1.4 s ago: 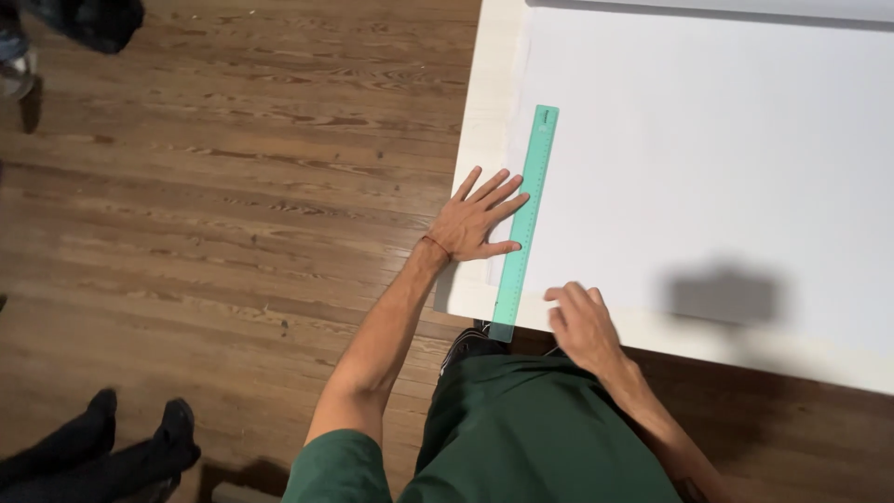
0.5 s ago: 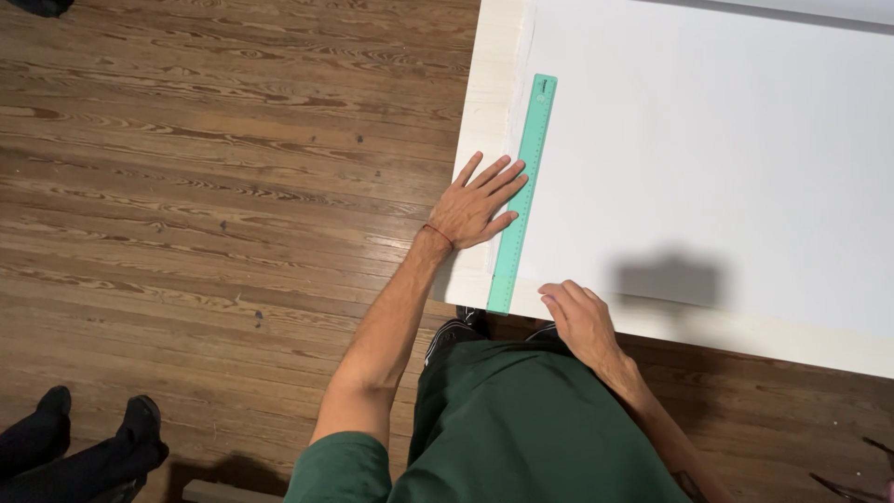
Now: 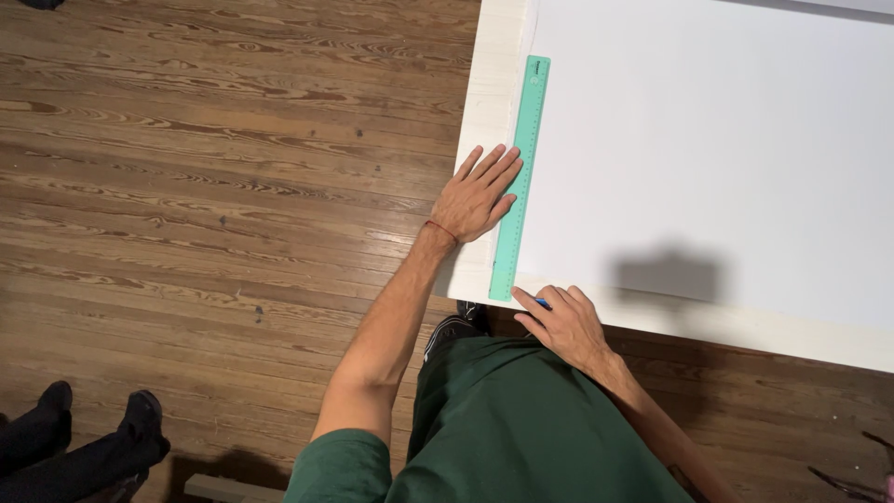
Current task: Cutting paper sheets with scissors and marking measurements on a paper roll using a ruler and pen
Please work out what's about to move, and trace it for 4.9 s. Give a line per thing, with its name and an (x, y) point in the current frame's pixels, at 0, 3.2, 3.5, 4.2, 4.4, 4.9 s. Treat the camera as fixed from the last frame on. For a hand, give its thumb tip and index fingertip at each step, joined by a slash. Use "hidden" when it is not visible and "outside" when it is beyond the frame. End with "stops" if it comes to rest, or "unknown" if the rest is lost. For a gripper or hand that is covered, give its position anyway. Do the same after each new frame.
green plastic ruler: (521, 179) (510, 172) (509, 182) (508, 195) (507, 191) (511, 181)
blue marking chalk: (542, 302) hidden (550, 210) (549, 69) (555, 68) (558, 58)
left hand: (517, 196)/(525, 160) (488, 162)/(475, 142) (523, 131)/(512, 96) (523, 146)/(524, 89) (526, 145)/(526, 89) (525, 137)/(526, 82)

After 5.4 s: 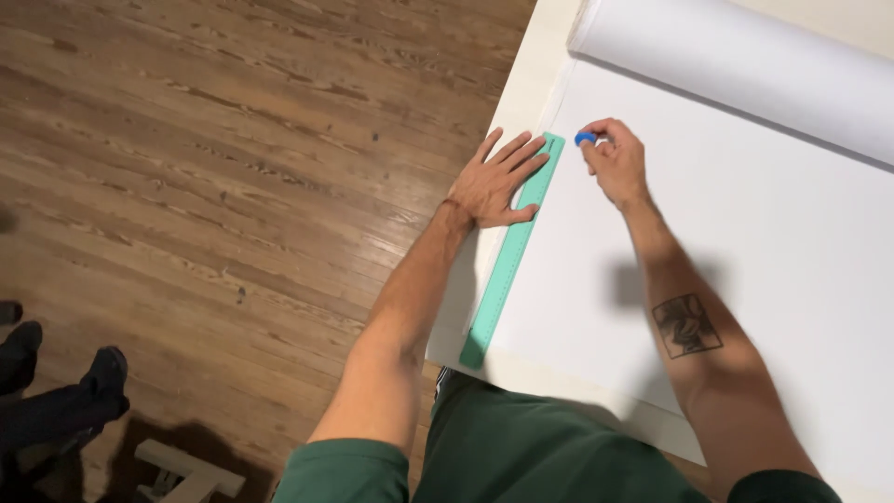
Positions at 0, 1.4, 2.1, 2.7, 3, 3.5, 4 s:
green plastic ruler: (514, 249) (510, 252) (509, 255) (519, 272) (600, 280) (637, 288) (636, 291)
blue marking chalk: (585, 138) (568, 142) (582, 138) (688, 377) (666, 370) (636, 439) (627, 431)
left hand: (539, 209)/(551, 154) (546, 219)/(539, 157) (546, 219)/(538, 158) (527, 270)/(549, 206) (612, 281)/(631, 217) (634, 288)/(652, 226) (630, 295)/(657, 237)
right hand: (584, 142)/(582, 131) (565, 146)/(562, 140) (576, 141)/(578, 130) (685, 381)/(685, 373) (665, 372)/(668, 364) (638, 440)/(629, 437) (626, 433)/(622, 428)

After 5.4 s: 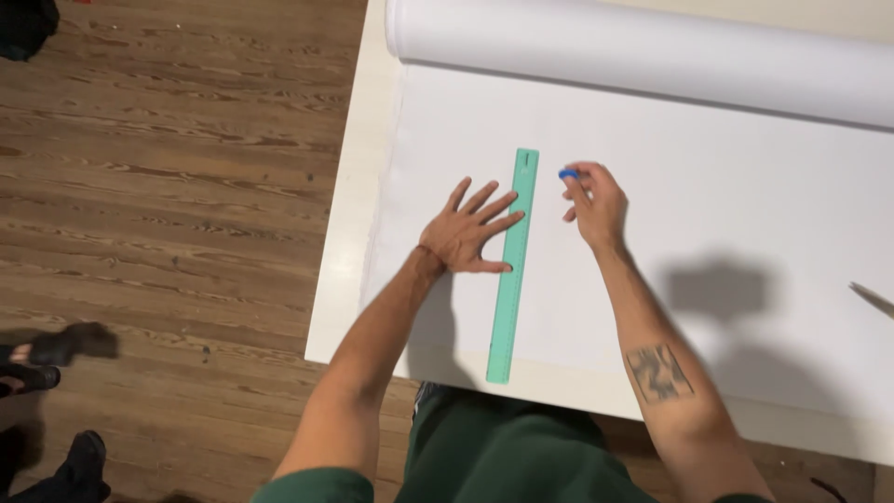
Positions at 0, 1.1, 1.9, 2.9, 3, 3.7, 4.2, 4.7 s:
green plastic ruler: (513, 265) (515, 258) (512, 264) (508, 265) (509, 265) (508, 267) (515, 273) (623, 300)
blue marking chalk: (568, 175) (556, 148) (551, 155) (540, 152) (544, 152) (547, 154) (651, 273) (707, 330)
left hand: (512, 272)/(524, 212) (510, 273)/(524, 212) (510, 273)/(522, 214) (511, 273)/(502, 219) (512, 273)/(502, 219) (512, 273)/(502, 218) (516, 276)/(510, 222) (629, 308)/(636, 243)
right hand: (567, 174)/(569, 164) (553, 150)/(553, 145) (548, 160)/(546, 151) (543, 157)/(539, 149) (545, 159)/(542, 150) (546, 159)/(543, 151) (650, 273)/(659, 270) (707, 332)/(709, 325)

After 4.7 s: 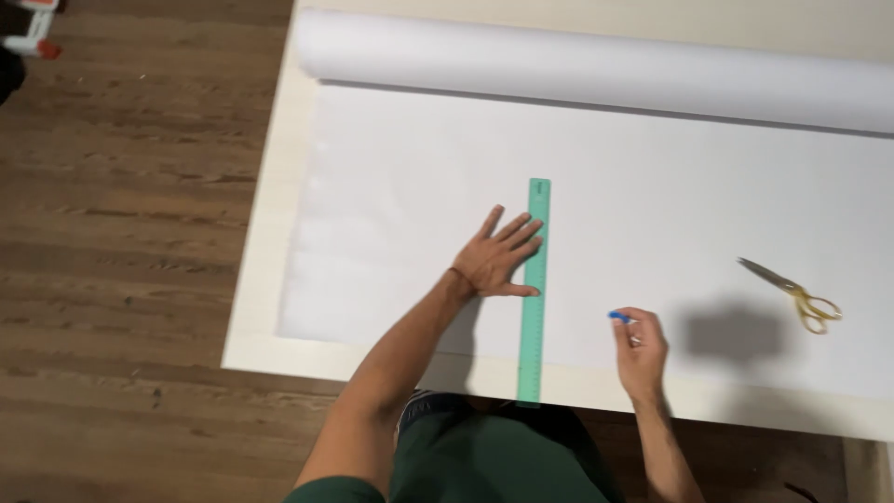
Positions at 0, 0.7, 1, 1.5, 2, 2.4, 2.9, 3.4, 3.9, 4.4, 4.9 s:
green plastic ruler: (535, 292) (548, 279) (549, 276) (547, 274) (548, 282) (548, 280) (546, 281) (546, 279) (544, 283) (585, 289) (676, 291)
blue marking chalk: (619, 317) (627, 328) (626, 328) (620, 305) (576, 175) (571, 175) (567, 176) (561, 176) (617, 176) (793, 309) (868, 318)
gold-handled scissors: (793, 289) (793, 289) (793, 289) (793, 289) (793, 289) (793, 289) (793, 289) (793, 289) (793, 289) (798, 293) (892, 289)
left hand: (540, 298)/(543, 239) (554, 294)/(558, 230) (554, 290)/(556, 228) (551, 290)/(554, 227) (552, 297)/(555, 232) (552, 296)/(553, 232) (552, 299)/(546, 235) (553, 296)/(547, 231) (550, 298)/(545, 234) (588, 299)/(580, 245) (676, 320)/(680, 252)
right hand: (619, 319)/(620, 312) (628, 328)/(626, 321) (626, 328)/(625, 320) (623, 309)/(623, 301) (571, 179)/(570, 171) (569, 179)/(566, 173) (566, 180)/(563, 172) (561, 180)/(558, 172) (619, 180)/(617, 172) (790, 308)/(795, 284) (866, 316)/(863, 301)

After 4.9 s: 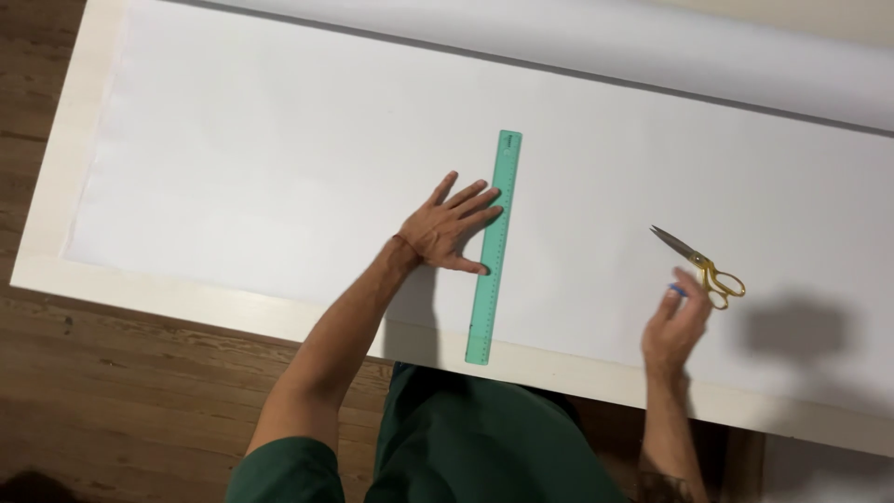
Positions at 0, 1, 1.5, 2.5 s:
blue marking chalk: (677, 289) (615, 234) (537, 141) (525, 141)
right hand: (674, 287)/(678, 272) (614, 235)/(619, 228) (533, 142)/(531, 135) (524, 144)/(522, 138)

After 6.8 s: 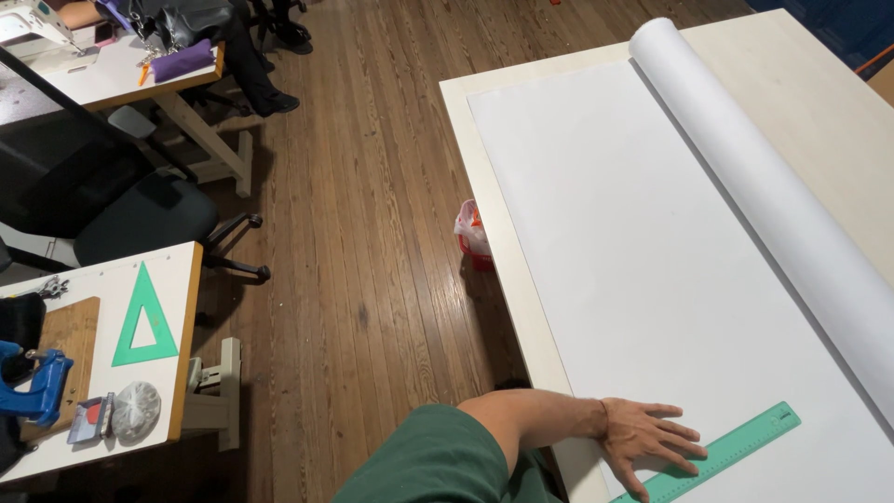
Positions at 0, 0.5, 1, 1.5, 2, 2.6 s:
green plastic ruler: (704, 462) (697, 469) (708, 493) (721, 491) outside outside
left hand: (642, 499)/(700, 473) (645, 500)/(703, 474) outside/(709, 492) outside/(732, 494) outside outside/(757, 501)

